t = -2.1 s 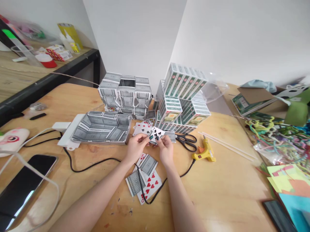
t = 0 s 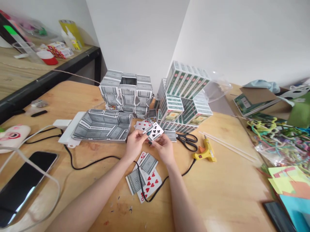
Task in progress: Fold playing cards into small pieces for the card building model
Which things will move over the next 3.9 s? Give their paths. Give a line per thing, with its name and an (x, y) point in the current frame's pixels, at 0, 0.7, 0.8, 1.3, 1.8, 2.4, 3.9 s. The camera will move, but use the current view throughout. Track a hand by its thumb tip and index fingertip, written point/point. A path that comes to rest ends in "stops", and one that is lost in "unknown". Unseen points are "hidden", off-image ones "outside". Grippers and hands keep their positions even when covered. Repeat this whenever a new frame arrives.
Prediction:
black clubs playing card: (155, 131) (154, 133) (153, 133) (157, 134) (156, 139) (154, 139) (153, 138)
left hand: (149, 135)/(146, 137) (147, 135)/(147, 137) (147, 134)/(146, 137) (152, 138)/(153, 136) (149, 139)/(150, 141) (147, 138)/(145, 143) (146, 138)/(149, 139)
right hand: (152, 142)/(156, 139) (154, 142)/(156, 141) (152, 141)/(155, 139) (156, 138)/(159, 137) (157, 138)/(160, 139) (158, 138)/(158, 139) (160, 139)/(157, 136)

